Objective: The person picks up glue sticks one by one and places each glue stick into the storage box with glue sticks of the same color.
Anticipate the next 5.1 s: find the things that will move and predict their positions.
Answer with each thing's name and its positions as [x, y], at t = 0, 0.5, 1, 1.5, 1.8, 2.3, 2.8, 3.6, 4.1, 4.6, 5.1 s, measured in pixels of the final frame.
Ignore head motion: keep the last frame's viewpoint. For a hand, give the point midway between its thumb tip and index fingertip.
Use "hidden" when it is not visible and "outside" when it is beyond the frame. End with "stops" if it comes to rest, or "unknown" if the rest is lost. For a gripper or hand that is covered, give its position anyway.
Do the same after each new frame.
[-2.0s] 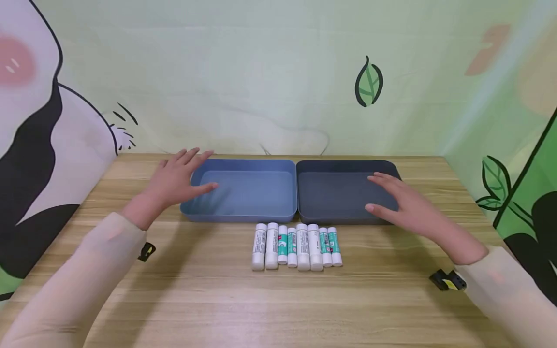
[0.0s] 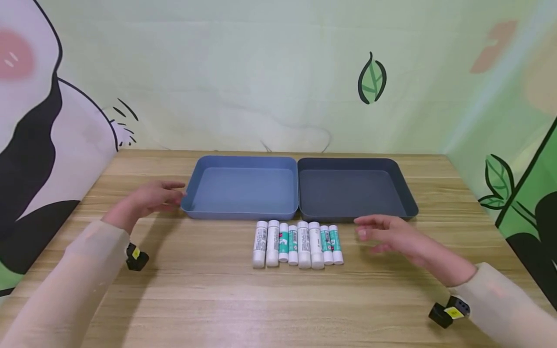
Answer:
green and white glue stick: [336, 245] [336, 245] [336, 245] [336, 245] [336, 245] [336, 244] [338, 245] [344, 234] [347, 210] [348, 178] [338, 159]
right hand: [347, 223] [343, 225] [336, 228] [330, 230] [329, 229] [328, 231] [328, 230] [334, 221] [336, 196] [337, 169] [327, 151]

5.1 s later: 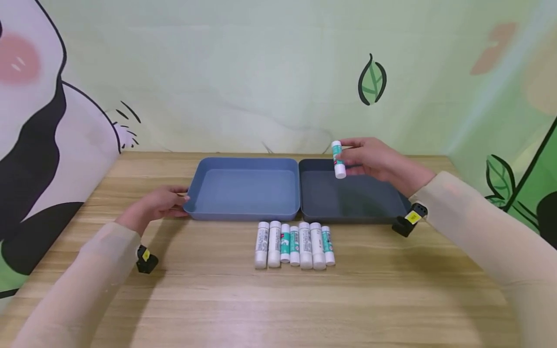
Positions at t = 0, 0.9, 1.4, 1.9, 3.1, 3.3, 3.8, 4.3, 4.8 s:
green and white glue stick: [339, 159] [319, 165] [311, 174] [306, 182] stops
right hand: [328, 152] [311, 158] [304, 168] [299, 176] [300, 179] [301, 179] [303, 179] [311, 171] [324, 177]

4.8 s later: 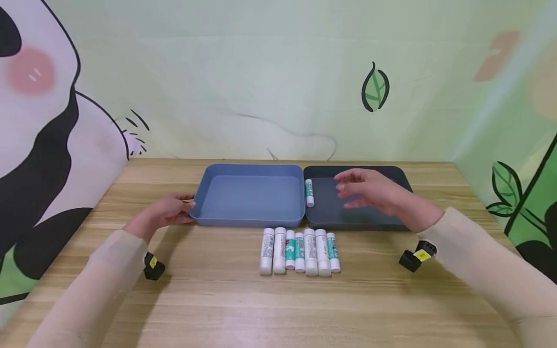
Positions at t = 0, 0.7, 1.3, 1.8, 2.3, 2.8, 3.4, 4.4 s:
green and white glue stick: [332, 252] [332, 252] [332, 252] [332, 252] [333, 252] [338, 251] [343, 234] [351, 176]
right hand: [328, 184] [333, 227] [330, 236] [327, 238] [325, 238] [329, 237] [334, 219] [342, 167]

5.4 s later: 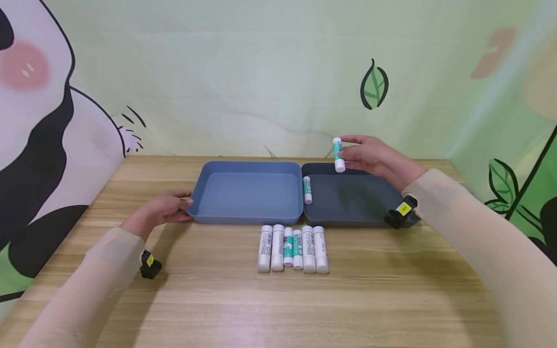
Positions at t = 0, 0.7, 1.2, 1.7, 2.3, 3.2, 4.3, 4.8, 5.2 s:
green and white glue stick: [339, 155] [326, 163] [320, 174] [319, 184] [316, 189] stops
right hand: [330, 147] [318, 155] [313, 167] [311, 177] [307, 183] [308, 181] [322, 168] [336, 169] [331, 206]

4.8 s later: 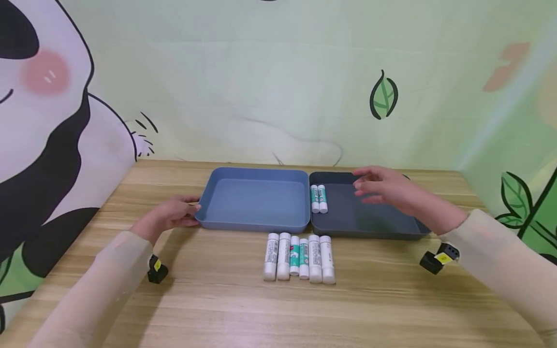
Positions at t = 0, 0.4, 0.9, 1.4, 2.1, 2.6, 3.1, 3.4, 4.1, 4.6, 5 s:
white glue stick: [327, 259] [327, 259] [327, 259] [327, 259] [327, 259] [328, 260] [328, 261] [330, 261] [333, 255] [332, 225] [328, 197]
right hand: [344, 179] [338, 216] [328, 243] [327, 244] [321, 244] [320, 245] [320, 245] [322, 245] [324, 238] [324, 209] [321, 184]

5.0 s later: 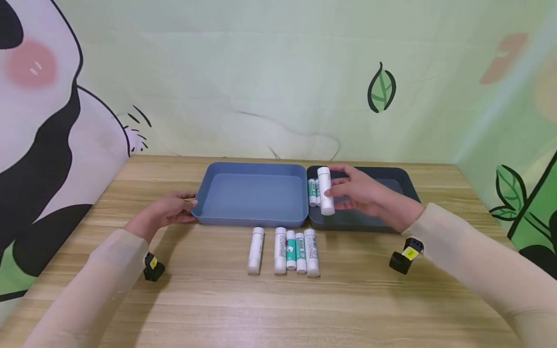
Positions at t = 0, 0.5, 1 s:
white glue stick: [326, 191] [312, 169] [298, 152]
right hand: [319, 178] [306, 160] [294, 143]

